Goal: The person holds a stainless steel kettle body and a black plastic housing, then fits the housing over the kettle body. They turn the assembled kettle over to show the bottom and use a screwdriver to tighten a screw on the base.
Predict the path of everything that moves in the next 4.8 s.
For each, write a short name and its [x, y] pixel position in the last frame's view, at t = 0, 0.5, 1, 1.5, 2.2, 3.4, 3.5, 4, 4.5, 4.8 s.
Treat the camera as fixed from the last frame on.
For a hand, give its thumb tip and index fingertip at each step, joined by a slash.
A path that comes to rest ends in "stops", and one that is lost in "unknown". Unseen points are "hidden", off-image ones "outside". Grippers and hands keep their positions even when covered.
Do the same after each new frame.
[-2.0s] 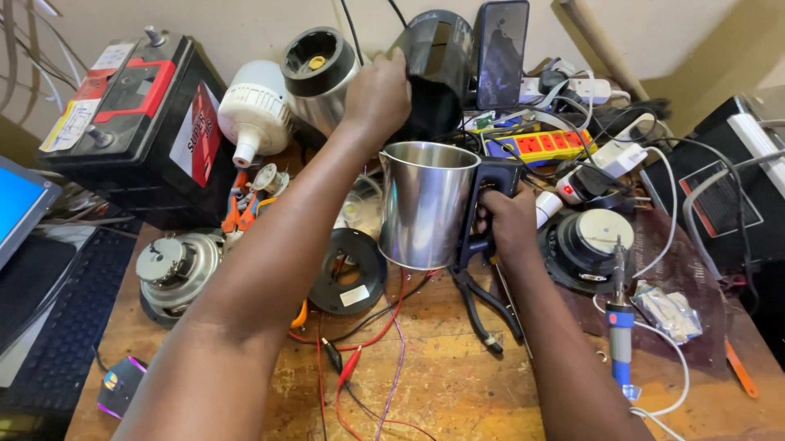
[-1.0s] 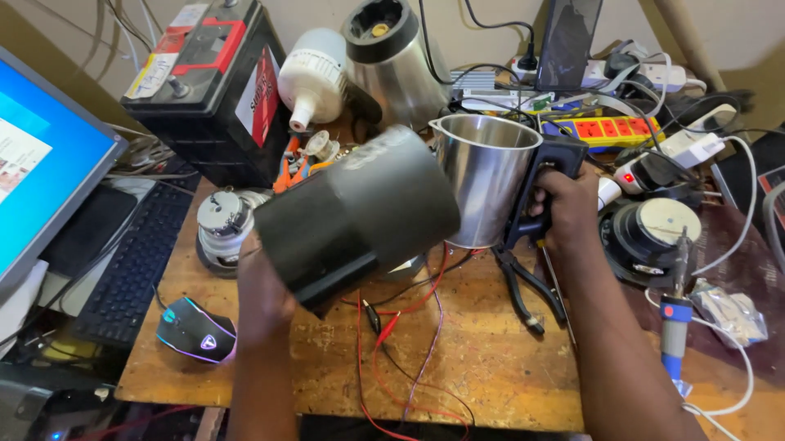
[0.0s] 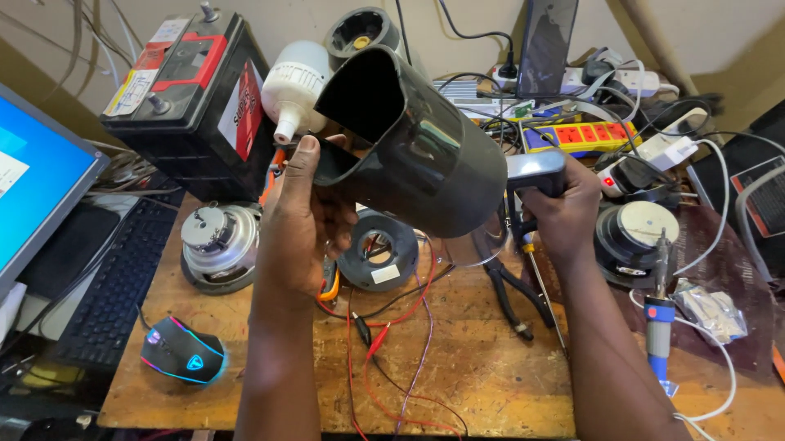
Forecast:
stainless steel kettle body with black handle: [485, 243] [489, 248] [492, 205] [483, 206] [472, 202] [495, 242] [495, 202] [551, 146] [590, 133] [602, 126]
black plastic kettle housing: [415, 145] [422, 153] [377, 132] [391, 144] [360, 176] [463, 132] [415, 148] [392, 215] [415, 216] [379, 191]
left hand: [304, 146]/[342, 143] [364, 227]/[346, 170] [312, 178]/[307, 171] [372, 194]/[390, 184] [317, 193]/[286, 139] [445, 145]/[447, 86] [382, 177]/[369, 118] [403, 270]/[409, 245] [440, 276]/[450, 275] [314, 217]/[303, 202]
right hand: [528, 186]/[528, 180] [524, 183]/[527, 170] [534, 178]/[533, 175] [536, 174]/[534, 178] [536, 173]/[534, 171] [525, 172]/[535, 175] [530, 182]/[531, 167] [590, 171]/[611, 185] [602, 167]/[611, 157] [607, 168]/[616, 157]

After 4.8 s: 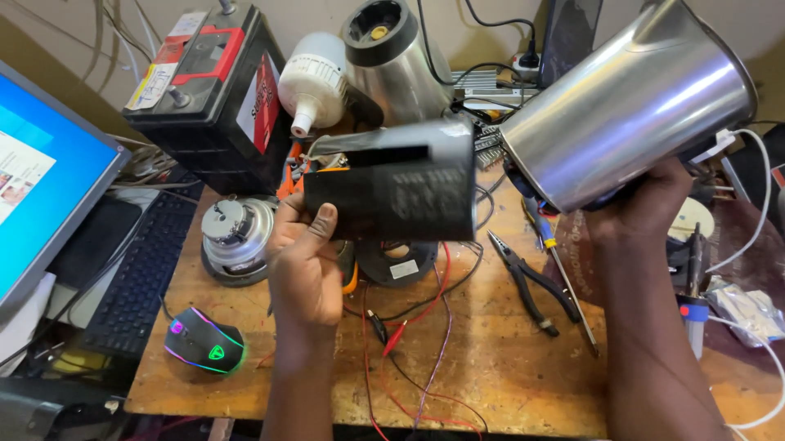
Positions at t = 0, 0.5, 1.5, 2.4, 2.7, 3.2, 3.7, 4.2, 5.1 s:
stainless steel kettle body with black handle: [626, 113] [629, 109] [567, 121] [492, 166] [484, 171] [582, 100] [516, 136] [515, 125] [595, 99]
black plastic kettle housing: [392, 181] [443, 181] [400, 190] [414, 236] [417, 249] [378, 180] [351, 128] [343, 174] [432, 209]
left hand: [328, 207]/[316, 192] [376, 230]/[367, 209] [440, 272]/[396, 229] [386, 225]/[358, 158] [378, 239]/[369, 201] [326, 181]/[320, 188] [277, 174]/[273, 175] [295, 211]/[278, 205] [471, 278]/[481, 239]
right hand: [629, 157]/[640, 146] [633, 160]/[651, 181] [598, 160]/[606, 182] [549, 167]/[556, 164] [538, 184]/[542, 168] [613, 156]/[628, 154] [557, 168]/[571, 162] [571, 146]/[571, 158] [669, 164]/[669, 182]

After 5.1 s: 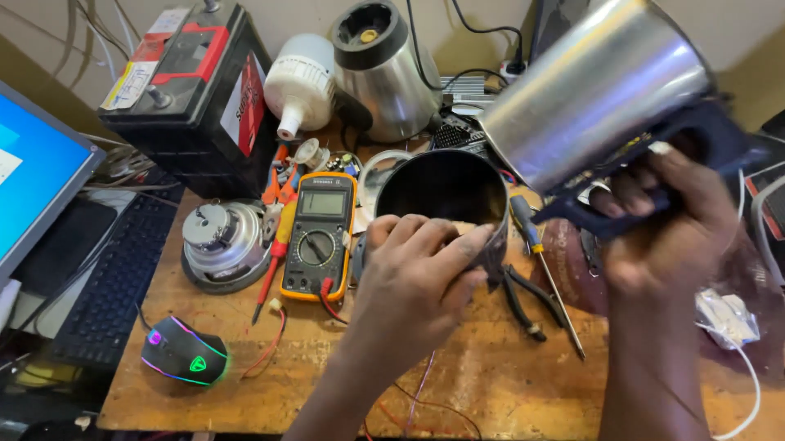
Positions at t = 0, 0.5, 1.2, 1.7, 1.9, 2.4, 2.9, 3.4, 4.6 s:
stainless steel kettle body with black handle: [597, 98] [667, 154] [645, 152] [653, 150] [652, 151] [643, 154] [650, 155] [664, 150] [686, 171]
black plastic kettle housing: [442, 202] [438, 181] [455, 230] [434, 229] [426, 227] [449, 236] [460, 236] [449, 248] [452, 253]
left hand: [480, 269]/[490, 231] [394, 231]/[389, 211] [460, 303]/[442, 282] [442, 297]/[414, 268] [438, 298]/[416, 276] [446, 305]/[437, 285] [467, 307]/[463, 287] [432, 371]/[424, 383] [465, 391]/[456, 369]
right hand: [667, 160]/[666, 177] [745, 240]/[747, 251] [722, 233]/[728, 240] [738, 244]/[735, 255] [739, 242]/[730, 246] [702, 249]/[703, 251] [718, 246]/[718, 251] [732, 258]/[731, 232] [727, 257]/[716, 262]

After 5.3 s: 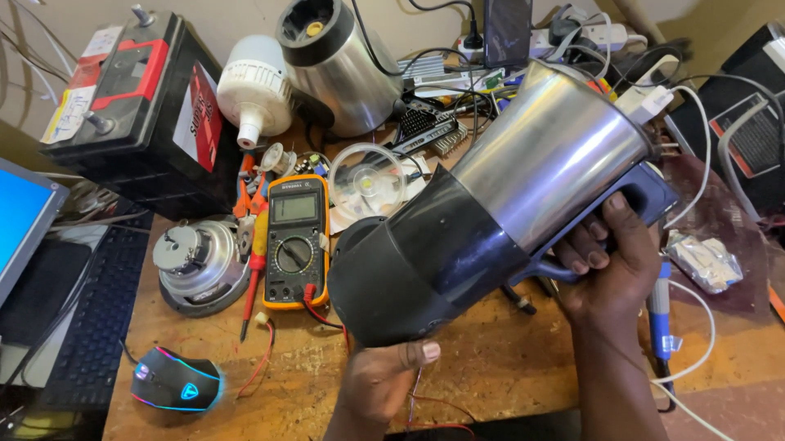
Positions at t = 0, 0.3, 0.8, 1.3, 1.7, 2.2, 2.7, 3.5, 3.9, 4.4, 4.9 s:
stainless steel kettle body with black handle: [552, 159] [522, 156] [508, 158] [466, 171] [494, 155] [545, 227] [426, 187] [477, 178] [466, 156] [464, 169] [450, 165]
black plastic kettle housing: [423, 260] [429, 251] [433, 241] [417, 238] [427, 219] [478, 170] [457, 182] [426, 175] [429, 179] [436, 179] [456, 172]
left hand: [434, 341]/[433, 287] [455, 338]/[446, 295] [407, 281]/[392, 225] [380, 273]/[387, 232] [389, 250]/[392, 211] [446, 265]/[419, 214] [447, 255]/[447, 235] [380, 181]/[377, 172] [381, 180]/[384, 173] [417, 191]/[409, 150] [419, 191]/[434, 158]
right hand: [611, 199]/[614, 215] [579, 215]/[577, 236] [569, 226]/[572, 235] [486, 258]/[513, 220] [515, 237]/[499, 268] [578, 185]/[575, 184] [545, 200]/[531, 199] [549, 216]/[559, 189] [523, 195]/[550, 144] [517, 207]/[532, 177] [511, 222]/[526, 207]

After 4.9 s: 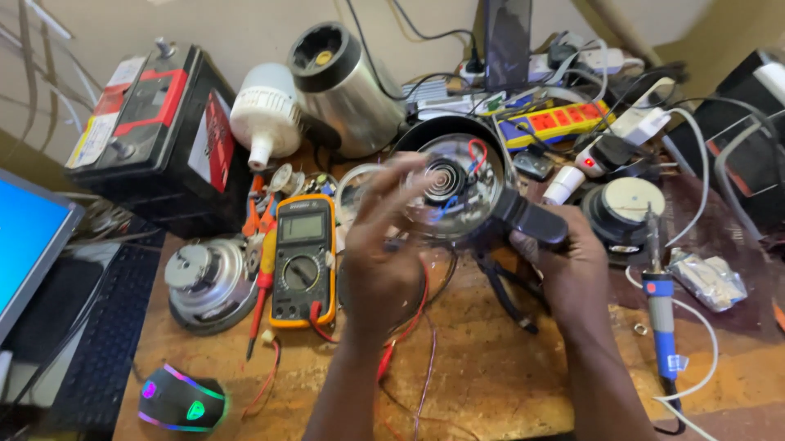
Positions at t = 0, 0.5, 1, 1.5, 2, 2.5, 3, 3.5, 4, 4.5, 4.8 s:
stainless steel kettle body with black handle: [454, 184] [451, 226] [450, 248] [447, 259] [466, 262] [443, 233] [444, 197] [484, 166] [512, 267] [444, 278] [432, 285]
black plastic kettle housing: [460, 190] [455, 229] [453, 251] [449, 263] [469, 266] [446, 237] [445, 223] [477, 196] [465, 201] [465, 210] [462, 214]
round black kettle base cover: [358, 272] [358, 272] [358, 272] [358, 272] [358, 272] [380, 280] [362, 280] [363, 289] [351, 292] [345, 274] [347, 277]
left hand: [425, 210]/[438, 179] [419, 214]/[404, 156] [406, 239]/[400, 186] [404, 252]/[399, 208] [433, 267]/[417, 210] [403, 328]/[391, 283] [400, 324]/[390, 291] [388, 320]/[375, 299] [332, 306]/[333, 282] [379, 295]/[359, 260] [369, 295]/[354, 263]
right hand: [514, 238]/[528, 224] [503, 246]/[501, 221] [496, 250]/[504, 212] [509, 279]/[505, 224] [534, 276]/[531, 227] [514, 254]/[510, 218] [509, 241]/[516, 214] [529, 248]/[541, 223] [547, 242]/[529, 228] [552, 228]/[529, 236] [551, 231]/[532, 242]

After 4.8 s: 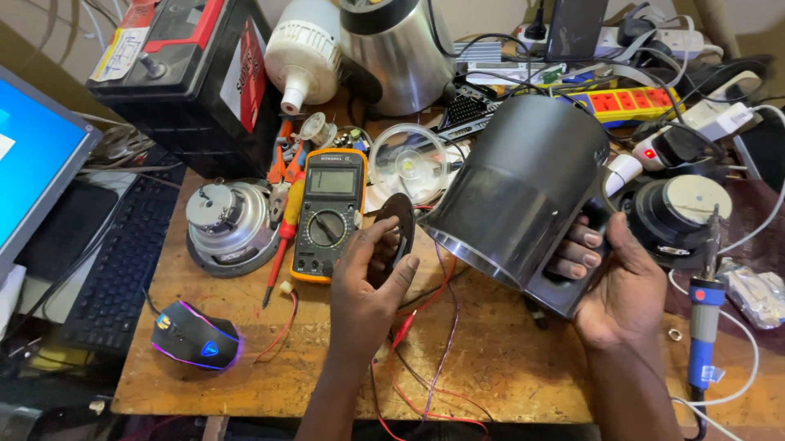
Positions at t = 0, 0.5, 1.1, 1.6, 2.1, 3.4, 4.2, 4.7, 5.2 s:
stainless steel kettle body with black handle: [472, 257] [551, 166] [467, 226] [559, 262] [557, 261] [475, 295] [471, 306] [468, 308] [482, 304]
black plastic kettle housing: [518, 186] [524, 215] [474, 236] [477, 290] [473, 293] hidden hidden hidden [473, 224]
round black kettle base cover: [392, 235] [380, 237] [364, 197] [479, 222] [470, 219] [474, 298] [472, 305] [468, 306] [484, 302]
left hand: [411, 258]/[398, 223] [376, 256]/[365, 226] [408, 262]/[394, 238] [484, 299]/[477, 251] [458, 281]/[452, 245] [435, 287]/[431, 226] [421, 280]/[431, 234] [421, 273]/[428, 236] [421, 277]/[444, 233]
right hand: [617, 216]/[591, 225] [604, 260]/[602, 244] [530, 279]/[549, 250] [517, 282]/[529, 254] [521, 282]/[533, 257] [552, 300]/[545, 242] [521, 300]/[536, 242] [526, 297]/[539, 240] [551, 312]/[556, 242]

